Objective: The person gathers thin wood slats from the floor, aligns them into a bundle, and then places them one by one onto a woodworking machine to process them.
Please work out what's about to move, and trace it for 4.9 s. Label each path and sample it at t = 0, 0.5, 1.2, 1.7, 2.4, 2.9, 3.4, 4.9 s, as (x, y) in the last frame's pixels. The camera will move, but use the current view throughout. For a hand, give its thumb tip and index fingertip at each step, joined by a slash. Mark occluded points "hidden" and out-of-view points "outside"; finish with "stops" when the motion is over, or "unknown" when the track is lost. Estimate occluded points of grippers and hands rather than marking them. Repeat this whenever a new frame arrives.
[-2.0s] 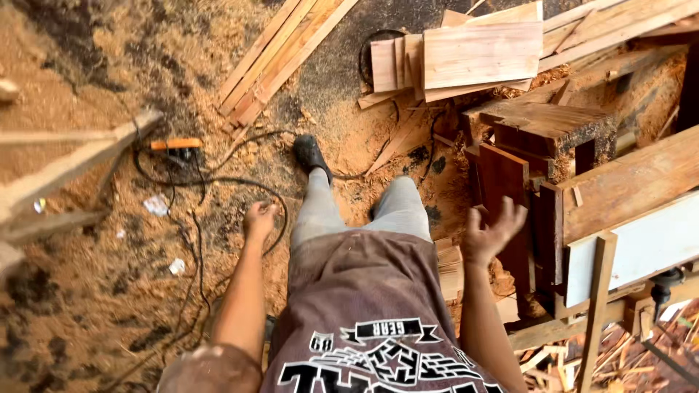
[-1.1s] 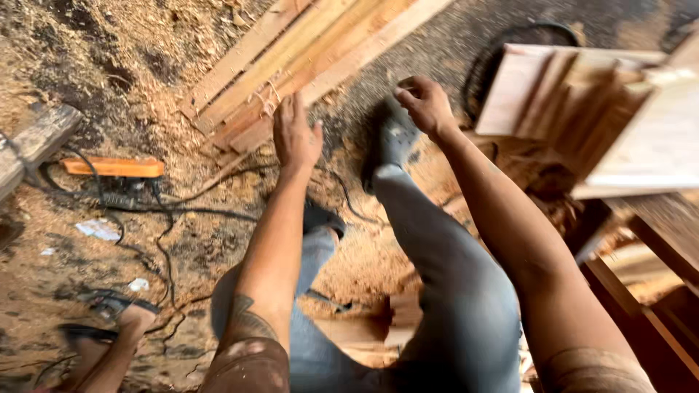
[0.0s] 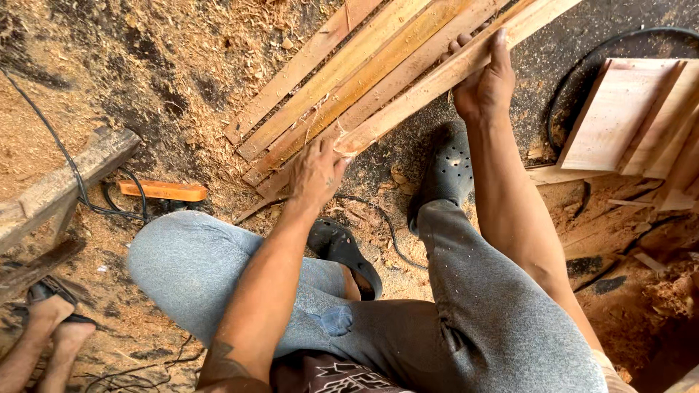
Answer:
bundle of thin wood slats: (448, 74) (458, 75) (444, 70) (451, 75) (452, 92) (435, 75) (438, 71) (418, 64)
left hand: (343, 158)/(330, 144) (353, 158)/(344, 128) (362, 132)/(354, 105) (405, 119)/(405, 122) (357, 160)/(345, 132) (333, 161)/(320, 135) (379, 135)/(368, 106) (336, 144)/(314, 106)
right hand: (508, 34)/(486, 26) (575, 29)/(519, 6) outside (561, 12)/outside (484, 44)/(496, 43) (437, 60)/(444, 59) (531, 33)/(465, 28) (460, 33)/(455, 22)

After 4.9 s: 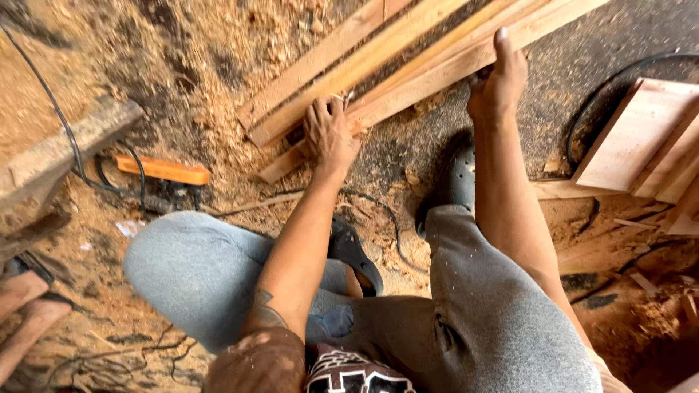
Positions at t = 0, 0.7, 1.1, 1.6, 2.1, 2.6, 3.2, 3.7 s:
bundle of thin wood slats: (459, 60) (463, 52) (434, 46) (448, 40) (464, 58) (479, 69) (475, 62) (477, 70)
left hand: (353, 136)/(334, 95) (357, 132)/(340, 103) (338, 124)/(322, 73) (352, 127)/(326, 77) (367, 141)/(345, 103) (386, 166)/(367, 131) (364, 142)/(353, 107) (366, 172)/(366, 138)
right hand: (502, 32)/(495, 21) (498, 35)/(499, 30) (486, 33)/(483, 16) (490, 31)/(476, 29) (492, 46)/(491, 39) (487, 43)/(483, 45) (484, 49)/(485, 44) (517, 42)/(484, 24)

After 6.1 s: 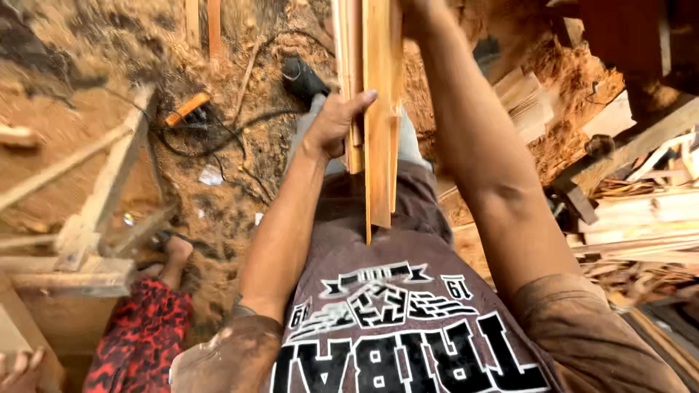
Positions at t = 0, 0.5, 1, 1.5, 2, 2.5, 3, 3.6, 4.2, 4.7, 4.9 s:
bundle of thin wood slats: (371, 44) (410, 84) (467, 95) (478, 104) (483, 106) (484, 105) (486, 100) (490, 100) (481, 99) (509, 75) (515, 63)
left hand: (368, 98)/(379, 105) (412, 120)/(407, 134) (469, 129)/(433, 120) (480, 185)/(456, 189) (502, 190)/(472, 186) (489, 197)/(469, 196) (488, 198)/(471, 195) (513, 173)/(479, 167) (499, 163)/(471, 162) (505, 163)/(476, 156) (507, 166)/(476, 150)

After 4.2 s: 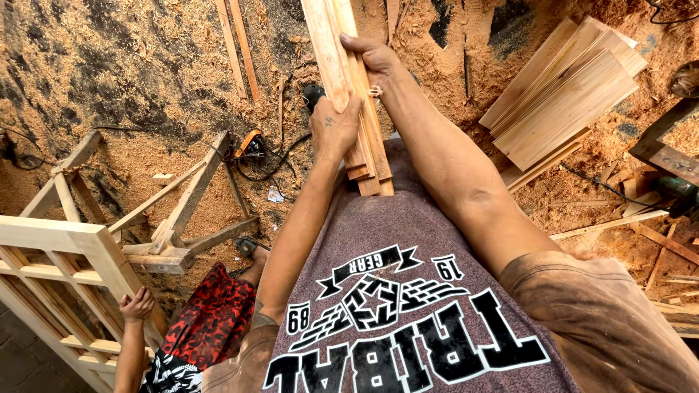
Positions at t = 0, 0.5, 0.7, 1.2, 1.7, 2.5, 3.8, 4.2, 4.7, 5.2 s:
bundle of thin wood slats: (331, 44) (334, 8) outside outside (379, 45) (371, 48) outside outside outside outside
left hand: (357, 100)/(342, 108) (367, 99)/(353, 102) (388, 104)/(367, 97) (383, 75)/(377, 87) outside outside outside outside outside outside
right hand: (342, 36)/(331, 44) (357, 61)/(339, 73) (358, 71)/(355, 76) (441, 169)/(456, 137) (460, 326)/(480, 295) (478, 319)/(495, 294) outside outside outside outside

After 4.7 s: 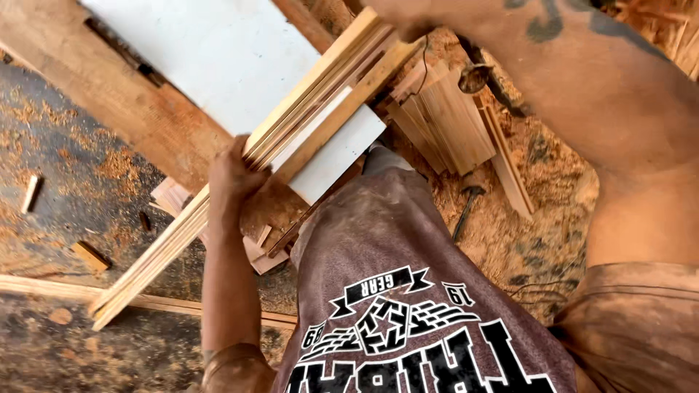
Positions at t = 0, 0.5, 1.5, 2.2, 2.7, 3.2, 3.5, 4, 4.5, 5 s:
bundle of thin wood slats: (278, 126) (281, 80) (158, 151) (149, 147) (114, 170) (119, 156) (180, 68) (280, 80) (228, 153) (227, 172)
left hand: (265, 169)/(250, 143) (241, 141)/(235, 147) (221, 164)/(208, 158) (202, 166)/(196, 160) (174, 185)/(171, 168) (201, 174)/(171, 169) (228, 153)/(216, 152) (242, 130)/(237, 132) (249, 145)/(228, 126) (238, 199)/(213, 181)
right hand: (405, 44)/(407, 36) outside (426, 30)/(425, 28) (412, 88)/(416, 96) (405, 84)/(409, 94) (412, 91)/(412, 96) (449, 110)/(451, 97) (374, 17)/outside outside (392, 4)/outside

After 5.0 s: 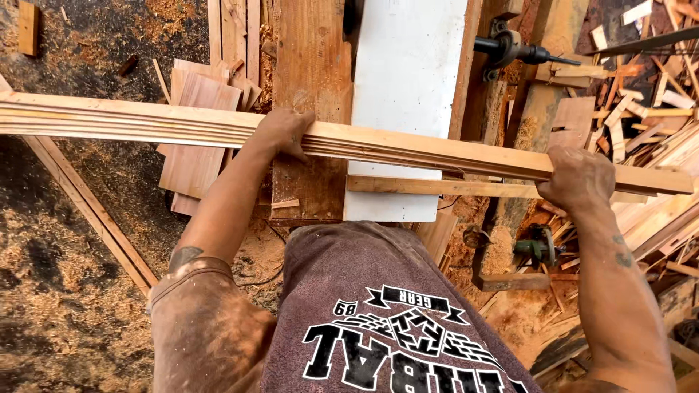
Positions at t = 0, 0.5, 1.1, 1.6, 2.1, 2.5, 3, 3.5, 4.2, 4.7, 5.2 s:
bundle of thin wood slats: (328, 140) (324, 148) (302, 148) (278, 141) (273, 110) (240, 53) (229, 28) (222, 19) outside outside outside
left hand: (304, 161)/(300, 130) (299, 137)/(299, 138) (311, 150)/(318, 139) (316, 158)/(318, 142) (265, 113)/(274, 103) (209, 61)/(212, 51) (180, 32)/(179, 24) (171, 31)/(168, 18) (182, 16)/outside (175, 10)/outside outside
right hand: (541, 176)/(555, 168) (515, 172)/(532, 175) (510, 192)/(526, 179) (549, 205)/(557, 190) (471, 155)/(479, 141) (435, 117)/(456, 102) (413, 90)/(421, 71) (412, 72)/(421, 53) (416, 49)/(428, 35) (413, 35)/(429, 23) (417, 33)/(428, 12)

